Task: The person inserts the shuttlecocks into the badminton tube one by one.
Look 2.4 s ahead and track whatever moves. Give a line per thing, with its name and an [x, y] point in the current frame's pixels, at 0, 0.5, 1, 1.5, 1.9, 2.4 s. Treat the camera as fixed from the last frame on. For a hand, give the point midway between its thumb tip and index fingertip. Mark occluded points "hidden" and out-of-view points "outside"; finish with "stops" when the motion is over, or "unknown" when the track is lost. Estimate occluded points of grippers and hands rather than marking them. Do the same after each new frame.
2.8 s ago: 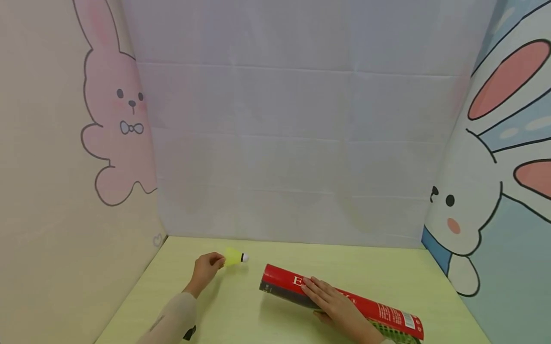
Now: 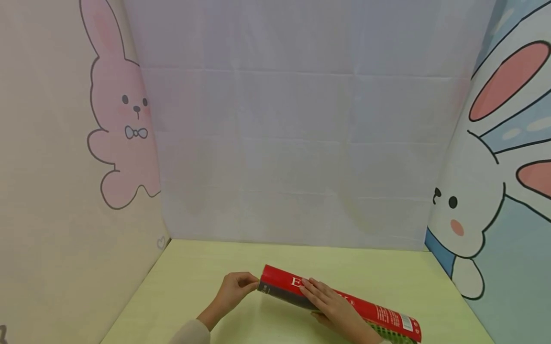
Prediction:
red badminton tube: [340, 305] [340, 305] [341, 306] [348, 304] [356, 301] [361, 303]
left hand: [258, 285] [260, 287] [263, 284] [248, 278] [243, 283] [240, 287]
right hand: [303, 303] [303, 304] [306, 303] [313, 298] [320, 292] [322, 294]

